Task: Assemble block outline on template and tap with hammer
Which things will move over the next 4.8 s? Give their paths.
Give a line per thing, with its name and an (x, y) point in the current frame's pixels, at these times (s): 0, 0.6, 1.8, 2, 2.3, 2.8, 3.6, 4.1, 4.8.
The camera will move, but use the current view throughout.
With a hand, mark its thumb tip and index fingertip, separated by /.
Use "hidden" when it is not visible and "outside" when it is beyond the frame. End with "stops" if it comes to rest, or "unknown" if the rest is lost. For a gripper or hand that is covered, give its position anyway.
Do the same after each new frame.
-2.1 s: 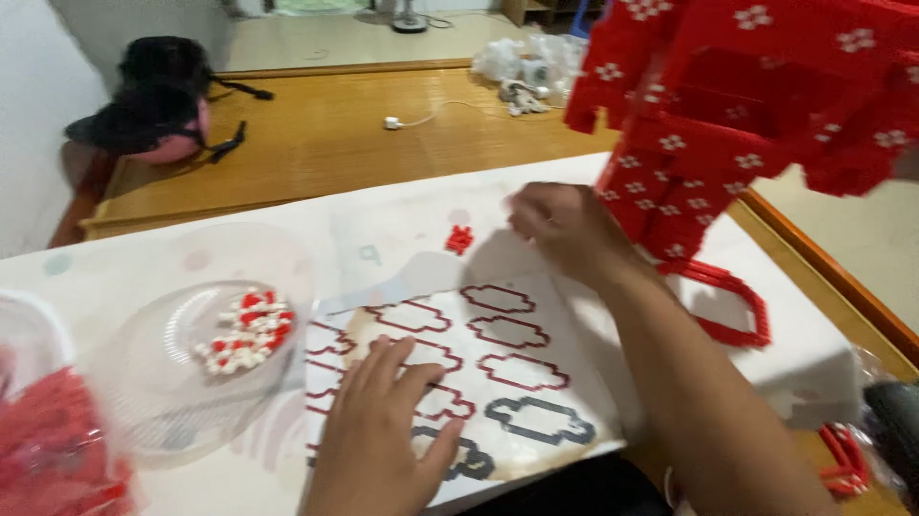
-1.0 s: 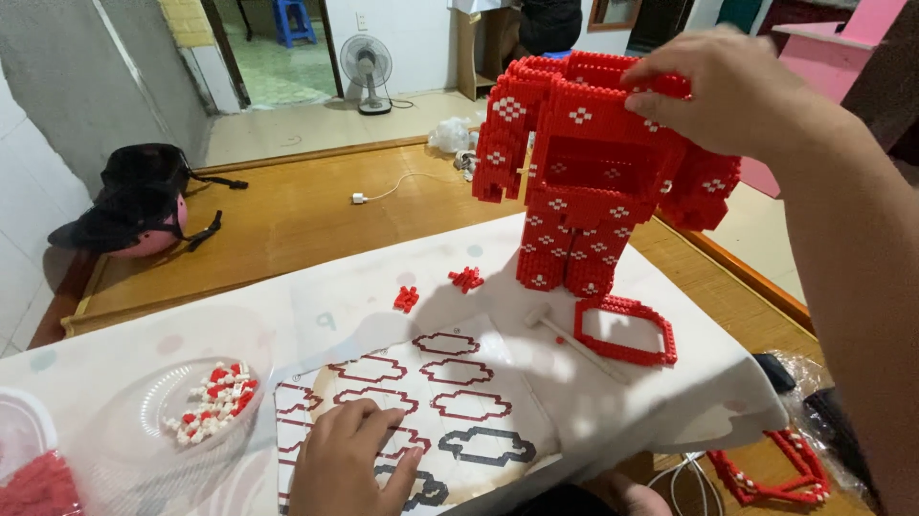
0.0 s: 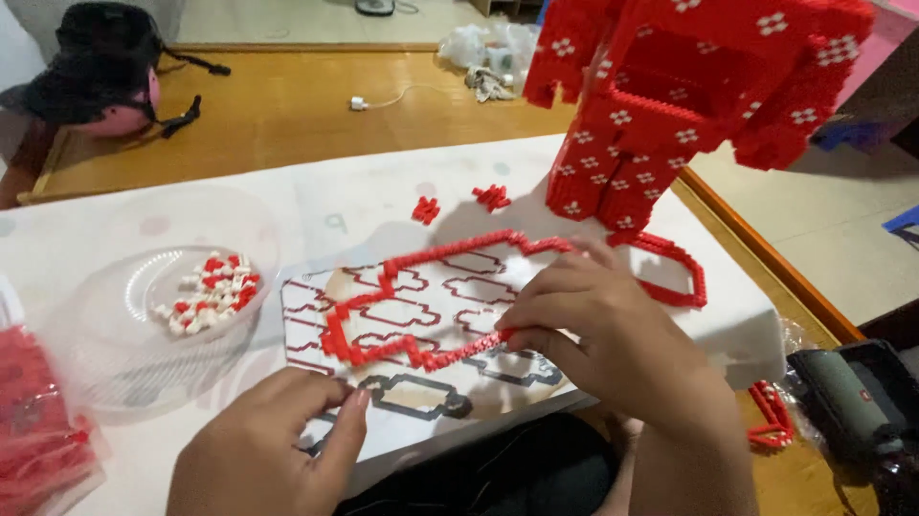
long red block outline: (457, 298) (445, 349) (467, 344) (471, 348) (476, 349) (482, 341) (473, 342) (430, 304) (417, 278)
left hand: (358, 397)/(350, 398) (426, 407)/(388, 316) (443, 376)/(400, 302) (438, 369)/(398, 302) (438, 371)/(403, 309) (431, 355)/(405, 304) (470, 416)/(404, 289) (434, 385)/(398, 319) (393, 357)/(411, 341)
right hand: (510, 339)/(504, 338) (505, 383)/(477, 278) (514, 331)/(496, 277) (511, 320)/(495, 288) (522, 298)/(502, 279) (544, 272)/(515, 263) (506, 294)/(492, 289) (478, 315)/(484, 312) (466, 322)/(442, 291)

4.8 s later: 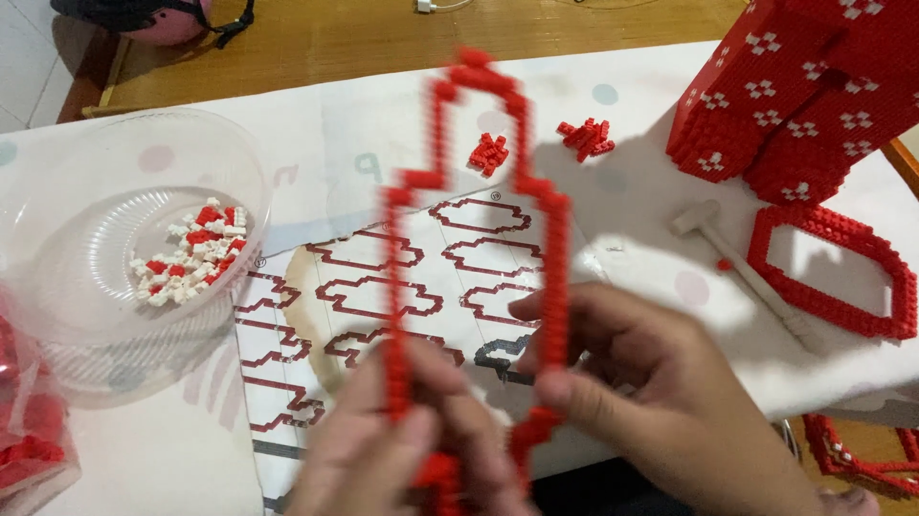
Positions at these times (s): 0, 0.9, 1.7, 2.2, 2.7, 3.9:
long red block outline: (474, 294) (594, 353) (607, 359) (609, 366) (603, 361) (621, 343)
printed paper template: (424, 337) (424, 337) (430, 342) (430, 333) (428, 332) (420, 314)
tiny red brick: hidden hidden hidden hidden (636, 289) (569, 341)
left hand: (428, 417)/(457, 385) (433, 376)/(426, 319) (538, 443)/(493, 358) (544, 478)/(508, 369) (553, 480)/(505, 377) (585, 435)/(527, 366)
right hand: (544, 386)/(509, 312) (593, 297)/(572, 288) (589, 178)/(619, 152) (603, 189)/(609, 176) (624, 314)/(624, 275) (581, 347)/(581, 346)

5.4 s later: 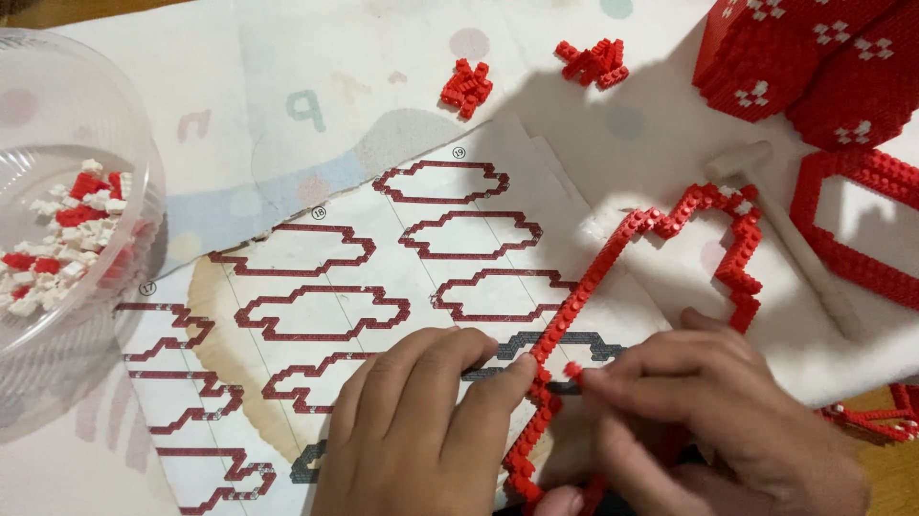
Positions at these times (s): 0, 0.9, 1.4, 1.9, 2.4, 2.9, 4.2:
printed paper template: (373, 327) (390, 328) (410, 342) stops
tiny red brick: (573, 370) (587, 358) (583, 350) (561, 386) (557, 383) (550, 385) hidden
left hand: (578, 469)/(522, 363) (486, 442)/(449, 336) (510, 455)/(471, 355) (548, 442)/(506, 363) (548, 432)/(510, 347) (556, 418)/(522, 348) (536, 391)/(546, 373)
right hand: (609, 416)/(591, 380) (605, 380)/(604, 370) (602, 368)/(592, 363) (591, 410)/(579, 396) (578, 397)/(570, 400) (567, 405)/(551, 410) (570, 371)/(560, 387)

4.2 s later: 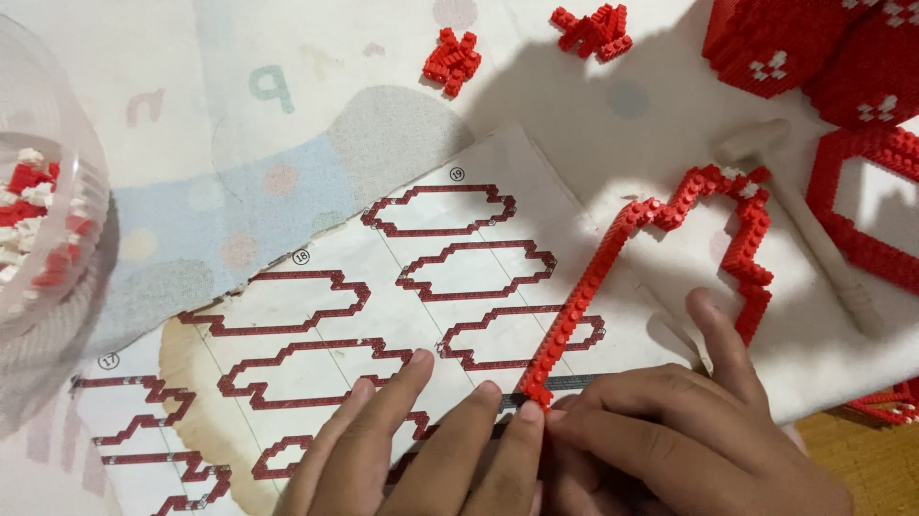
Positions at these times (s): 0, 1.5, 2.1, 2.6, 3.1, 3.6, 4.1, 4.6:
long red block outline: (643, 344) (658, 365) (657, 361) (653, 348) (647, 336) (646, 338) (645, 339) (645, 346)
right hand: (566, 403)/(554, 424) (573, 430)/(579, 456) (580, 435)/(558, 444) (589, 477)/(550, 418) (569, 437)/(556, 403) (551, 420)/(569, 433) (548, 425)/(583, 444) outside/(587, 455)

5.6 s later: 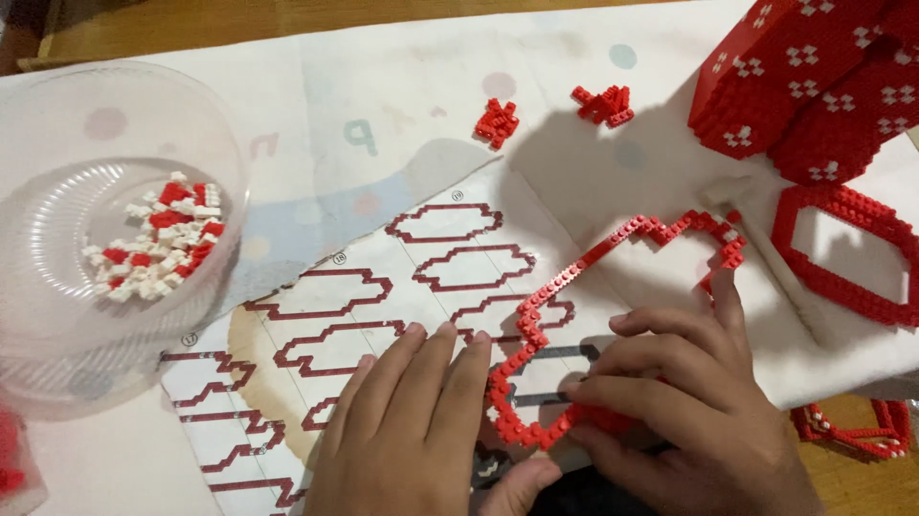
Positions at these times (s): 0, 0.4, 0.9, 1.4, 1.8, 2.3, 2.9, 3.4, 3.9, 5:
long red block outline: (617, 327) (648, 315) (639, 326) (554, 443) (554, 443) (554, 443) (554, 443) (554, 443) (554, 443) (605, 327)
printed paper template: (395, 344) (377, 352) (306, 399) (262, 459) stops
left hand: (553, 447)/(476, 341) (510, 428)/(439, 334) (561, 441)/(491, 349) (532, 418)/(497, 340) (541, 434)/(499, 395) (515, 417)/(502, 395) (514, 407)/(503, 396) (510, 418)/(502, 386) (561, 455)/(499, 391) (548, 400)/(487, 369)
right hand: (568, 416)/(575, 392) (581, 403)/(600, 373) (583, 423)/(581, 373) (202, 345)/(228, 306) (192, 300)/(210, 302) (183, 309)/(194, 315) (197, 261)/(204, 273) (225, 295)/(228, 299) (344, 229)/(332, 245) (533, 254)/(517, 236)

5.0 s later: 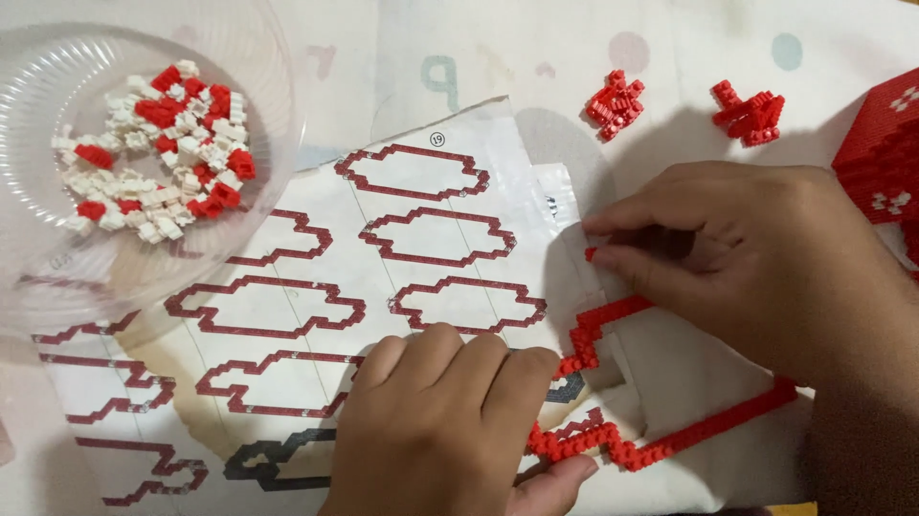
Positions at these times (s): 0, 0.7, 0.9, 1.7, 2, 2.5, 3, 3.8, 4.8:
long red block outline: (682, 376) (677, 366) (680, 368) (665, 383) (668, 380) (675, 370) (687, 373) stops
left hand: (582, 429)/(525, 382) (589, 436)/(539, 367) (588, 436)/(538, 366) (612, 450)/(525, 370) (532, 408)/(515, 353) (537, 390)/(551, 370) (535, 389)/(547, 397) (550, 397)/(567, 385) (526, 397)/(542, 398)
right hand: (607, 255)/(593, 227) (603, 242)/(603, 230) (611, 246)/(602, 226) (561, 374)/(593, 362) (562, 347)/(598, 356) (613, 325)/(605, 304) (594, 283)/(610, 286) (588, 285)/(607, 282) (593, 281)/(616, 283)

